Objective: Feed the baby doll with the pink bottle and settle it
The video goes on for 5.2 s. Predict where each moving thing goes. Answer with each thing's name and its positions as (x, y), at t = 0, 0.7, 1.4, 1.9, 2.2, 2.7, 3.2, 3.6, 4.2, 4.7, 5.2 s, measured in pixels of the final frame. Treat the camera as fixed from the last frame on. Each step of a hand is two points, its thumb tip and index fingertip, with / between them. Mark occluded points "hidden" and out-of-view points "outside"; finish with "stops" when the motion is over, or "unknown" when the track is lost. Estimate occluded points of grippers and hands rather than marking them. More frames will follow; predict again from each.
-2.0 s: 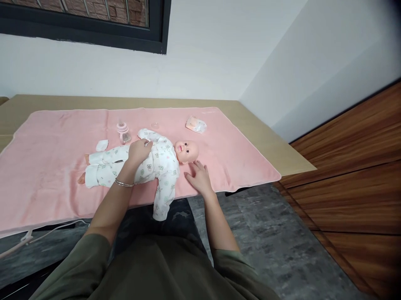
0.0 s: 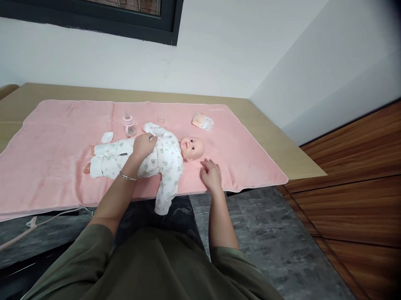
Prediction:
right hand: (203, 169)/(200, 162) (204, 171)/(200, 163) (196, 170)/(199, 163) (205, 168)/(200, 163) (200, 168)/(199, 163) (194, 171)/(198, 163) (191, 171)/(200, 159) (192, 169)/(199, 159) (197, 169)/(195, 168) (199, 169)/(199, 171) (200, 171)/(198, 172)

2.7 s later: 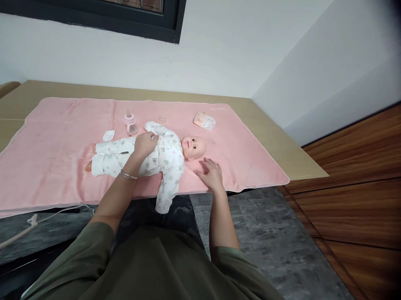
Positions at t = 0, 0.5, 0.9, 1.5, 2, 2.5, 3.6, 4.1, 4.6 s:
right hand: (195, 170)/(199, 162) (192, 170)/(201, 158) (193, 168)/(200, 158) (198, 168)/(196, 167) (200, 168)/(200, 170) (201, 170)/(199, 171) (202, 172)/(202, 171) (203, 175)/(199, 172) (194, 179)/(193, 174)

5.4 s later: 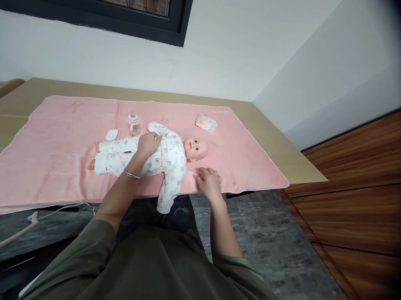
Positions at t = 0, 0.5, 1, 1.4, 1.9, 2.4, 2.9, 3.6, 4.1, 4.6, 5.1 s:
right hand: (196, 175)/(198, 169) (190, 180)/(199, 168) (194, 178)/(195, 172) (196, 177)/(193, 174) (197, 176)/(196, 174) (190, 173)/(194, 173) (188, 169)/(191, 171) (186, 167)/(186, 167) (194, 173)/(193, 172) (208, 183)/(207, 182) (213, 186)/(213, 188)

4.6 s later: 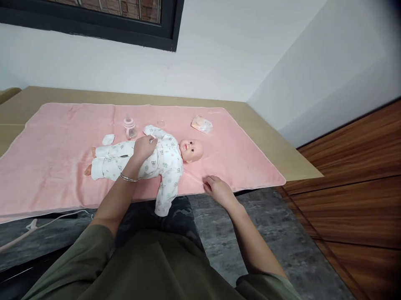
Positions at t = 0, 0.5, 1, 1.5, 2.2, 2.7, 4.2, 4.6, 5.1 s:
right hand: (205, 185)/(205, 183) (211, 187)/(210, 189) (185, 172)/(191, 171) (185, 172)/(189, 172) (192, 178)/(195, 175) (188, 176)/(192, 174) (186, 169)/(183, 166) (185, 171)/(188, 172) (188, 176)/(192, 174)

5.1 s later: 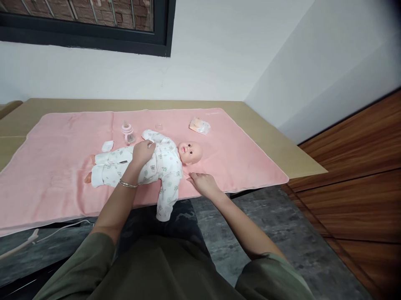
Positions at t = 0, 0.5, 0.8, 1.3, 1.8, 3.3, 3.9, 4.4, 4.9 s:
right hand: (189, 180)/(193, 177) (202, 187)/(207, 185) (203, 189)/(204, 183) (190, 184)/(194, 176) (193, 183)/(192, 180) (184, 185)/(191, 175) (185, 186)/(190, 177) (187, 185)/(190, 176) (188, 184)/(191, 174)

